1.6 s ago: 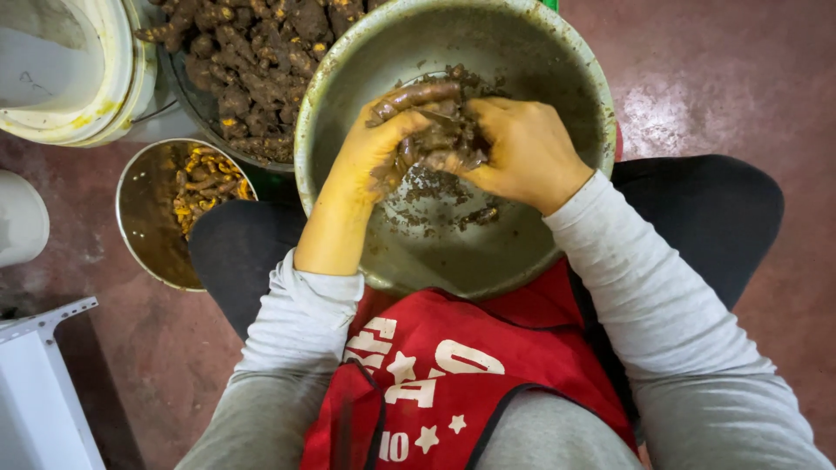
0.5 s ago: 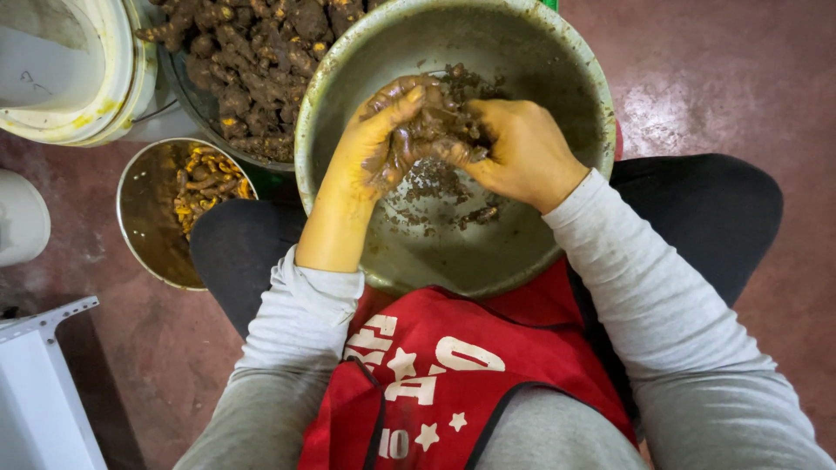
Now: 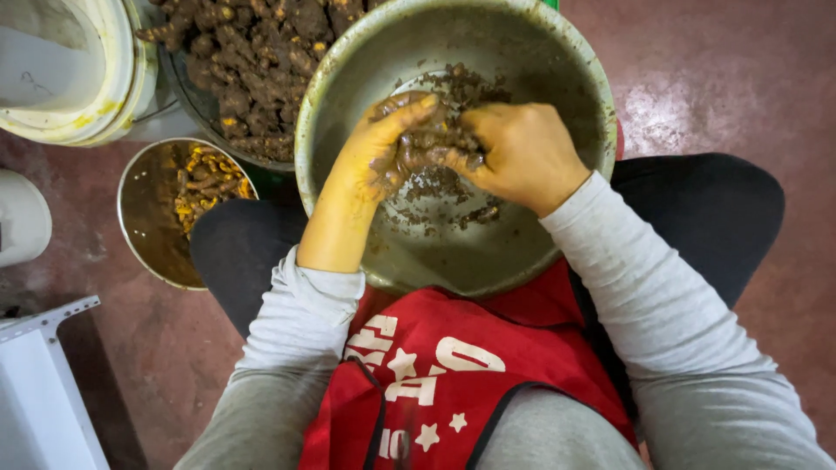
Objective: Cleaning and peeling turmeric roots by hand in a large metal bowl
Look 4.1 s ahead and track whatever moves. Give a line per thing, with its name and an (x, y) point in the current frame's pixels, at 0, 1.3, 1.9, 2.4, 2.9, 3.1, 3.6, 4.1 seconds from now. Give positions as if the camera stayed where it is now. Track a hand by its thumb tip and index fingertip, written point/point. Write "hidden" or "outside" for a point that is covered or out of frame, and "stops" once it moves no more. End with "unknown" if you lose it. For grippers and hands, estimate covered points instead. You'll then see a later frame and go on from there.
small paring knife: (451, 136) (468, 161) (496, 119) (500, 111) (492, 102) (478, 92) (445, 98) (455, 116)
muddy turmeric root: (428, 128) (183, 128) (88, 117) hidden hidden hidden hidden hidden
small muddy turmeric root: hidden hidden hidden hidden (458, 127) (437, 131) (429, 133) (432, 127)
left hand: (436, 104)/(435, 102) (142, 83)/(170, 89) (137, 104)/(101, 100) (459, 155)/(464, 135) (444, 160)/(464, 131) (441, 124)/(440, 105) (432, 116)/(430, 101) (431, 118)/(435, 99)
right hand: (441, 158)/(467, 136) (449, 185)/(493, 156) (490, 153)/(528, 119) (491, 144)/(525, 113) (485, 138)/(512, 99) (464, 159)/(498, 102) (443, 154)/(479, 116) (454, 151)/(478, 130)

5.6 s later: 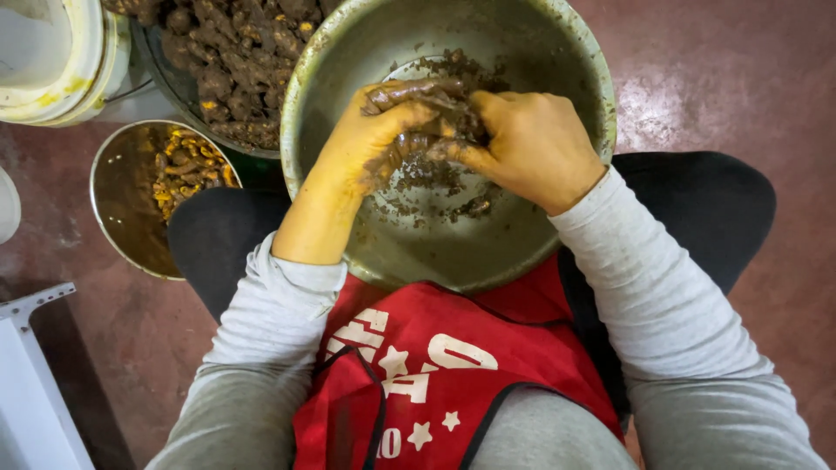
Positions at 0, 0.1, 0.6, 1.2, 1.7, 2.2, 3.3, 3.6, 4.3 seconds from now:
small paring knife: (455, 107) (442, 127) (460, 98) (454, 93) (460, 111) (454, 101) (452, 117) (458, 99) (439, 123)
small muddy turmeric root: (439, 120) (441, 112) (440, 111) (441, 120) (439, 119) (440, 115) (440, 97) stops
left hand: (436, 116)/(457, 86) (443, 101)/(455, 84) (432, 100)/(449, 69) (444, 112)/(457, 88) (438, 111)/(453, 80) (437, 105)/(448, 76) (430, 91)/(434, 64) (428, 93)/(431, 67) (432, 88)/(427, 69)
right hand: (443, 151)/(481, 122) (443, 152)/(473, 127) (440, 144)/(478, 108) (438, 152)/(476, 99) (438, 146)/(480, 124) (430, 143)/(479, 107) (451, 131)/(478, 122) (439, 139)/(474, 95) (442, 141)/(472, 130)

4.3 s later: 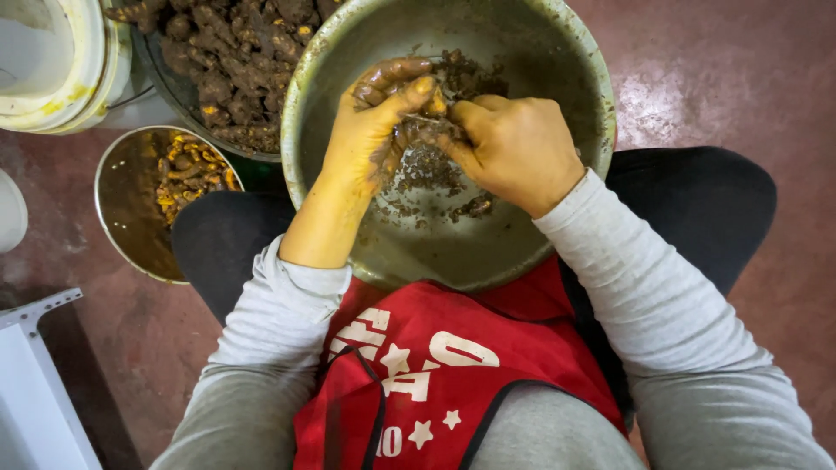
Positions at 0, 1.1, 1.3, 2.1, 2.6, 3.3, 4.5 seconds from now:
small paring knife: (438, 123) (454, 95) (459, 78) (452, 106) (452, 103) (443, 98) (437, 81)
left hand: (429, 88)/(424, 69) (419, 94)/(431, 62) (419, 81)/(427, 59) (423, 94)/(432, 71) (424, 97)/(432, 70) (431, 107)/(433, 63) (425, 90)/(425, 82)
right hand: (440, 140)/(470, 129) (429, 136)/(460, 100) (457, 108)/(481, 103) (429, 141)/(472, 106) (444, 135)/(477, 111) (451, 117)/(444, 59) (452, 105)/(448, 38)

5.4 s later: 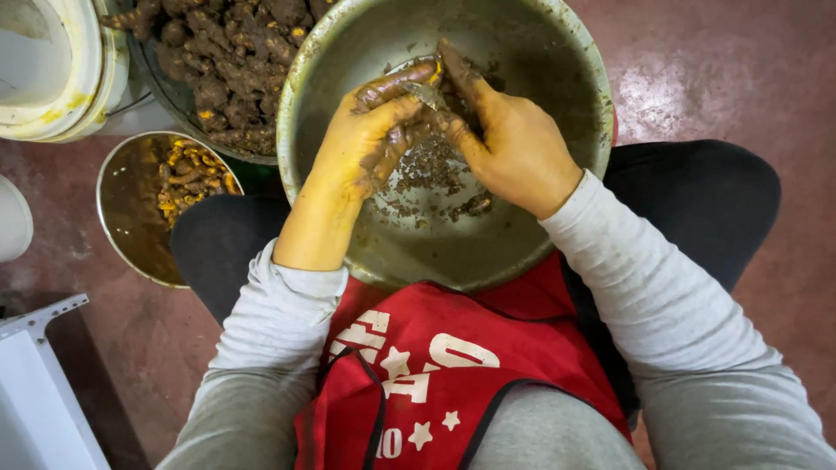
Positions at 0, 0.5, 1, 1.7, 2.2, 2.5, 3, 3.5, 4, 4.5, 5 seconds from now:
small paring knife: (434, 99) (444, 74) (441, 89) (436, 101) (445, 78) (435, 96) (440, 90) (437, 95) (444, 93) (442, 93) (451, 79)
left hand: (422, 101)/(430, 68) (417, 103)/(428, 76) (419, 98)/(431, 80) (419, 97)/(428, 72) (425, 94)/(433, 79) (422, 98)/(432, 66) (414, 98)/(434, 76) (413, 93)/(432, 77) (413, 96)/(427, 88) (409, 94)/(426, 94) (414, 96)/(434, 84)
right hand: (444, 123)/(446, 43) (458, 98)/(445, 41) (448, 110)/(441, 50) (443, 121)/(456, 23) (455, 102)/(462, 96) (443, 117)/(446, 41) (453, 117)/(442, 47) (445, 115)/(441, 46) (450, 111)/(442, 46) (444, 113)/(438, 47) (455, 100)/(442, 43)

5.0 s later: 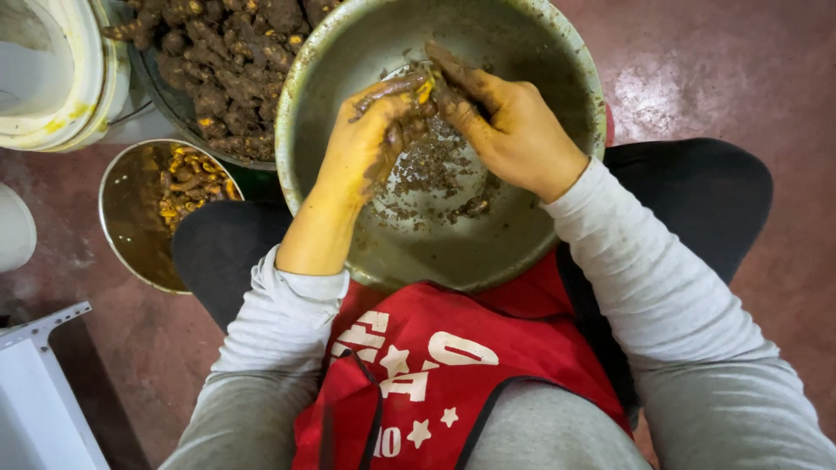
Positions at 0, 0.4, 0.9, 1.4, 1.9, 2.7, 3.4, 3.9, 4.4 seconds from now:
small paring knife: (444, 82) (435, 85) (449, 79) (432, 97) (435, 80) (430, 97) (436, 83) (454, 75) (447, 87)
small muddy turmeric root: (423, 90) (419, 94) (426, 72) (423, 82) (425, 90) (424, 81) (426, 74) (429, 82) (410, 65)
left hand: (408, 99)/(428, 87) (403, 107)/(422, 90) (407, 87)/(417, 71) (411, 101)/(423, 78) (420, 98)/(432, 94) (416, 94)/(424, 94) (421, 98)/(421, 80) (417, 98)/(423, 81) (405, 97)/(403, 66)
right hand: (448, 102)/(435, 47) (439, 105)/(423, 64) (449, 96)/(442, 45) (436, 118)/(436, 42) (441, 106)/(435, 44) (435, 114)/(438, 41) (435, 100)/(443, 33) (466, 88)/(465, 52) (451, 107)/(448, 36)

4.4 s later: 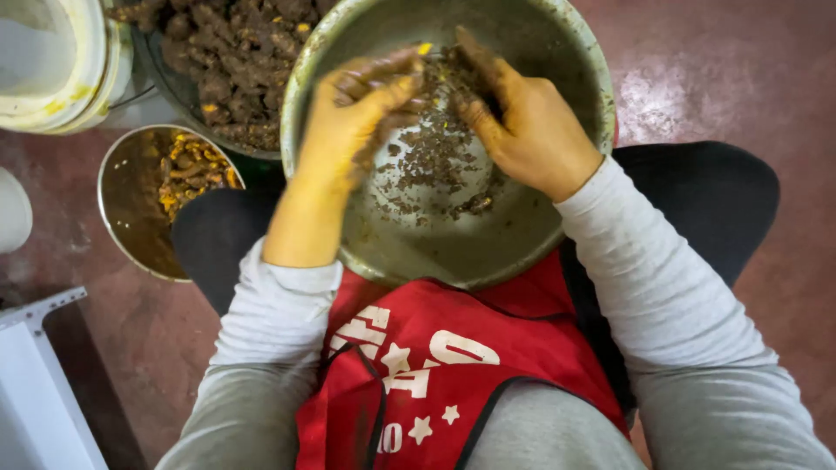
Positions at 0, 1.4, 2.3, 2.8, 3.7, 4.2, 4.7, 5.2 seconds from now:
small paring knife: (457, 81) (456, 162) (497, 120) (501, 118) (460, 72) (451, 96) (458, 106) (452, 79)
long muddy turmeric root: hidden hidden (413, 140) (426, 168) stops
short brown turmeric piece: (479, 204) (479, 204) (479, 204) (466, 183) (436, 111) (427, 105) (438, 102) (447, 105)
right hand: (460, 101)/(461, 29) (471, 182)/(481, 166) (519, 143)/(520, 131) (518, 137)/(506, 109) (474, 117)/(491, 98) (448, 124)/(484, 113) (435, 139)/(467, 114) (452, 135)/(479, 90)

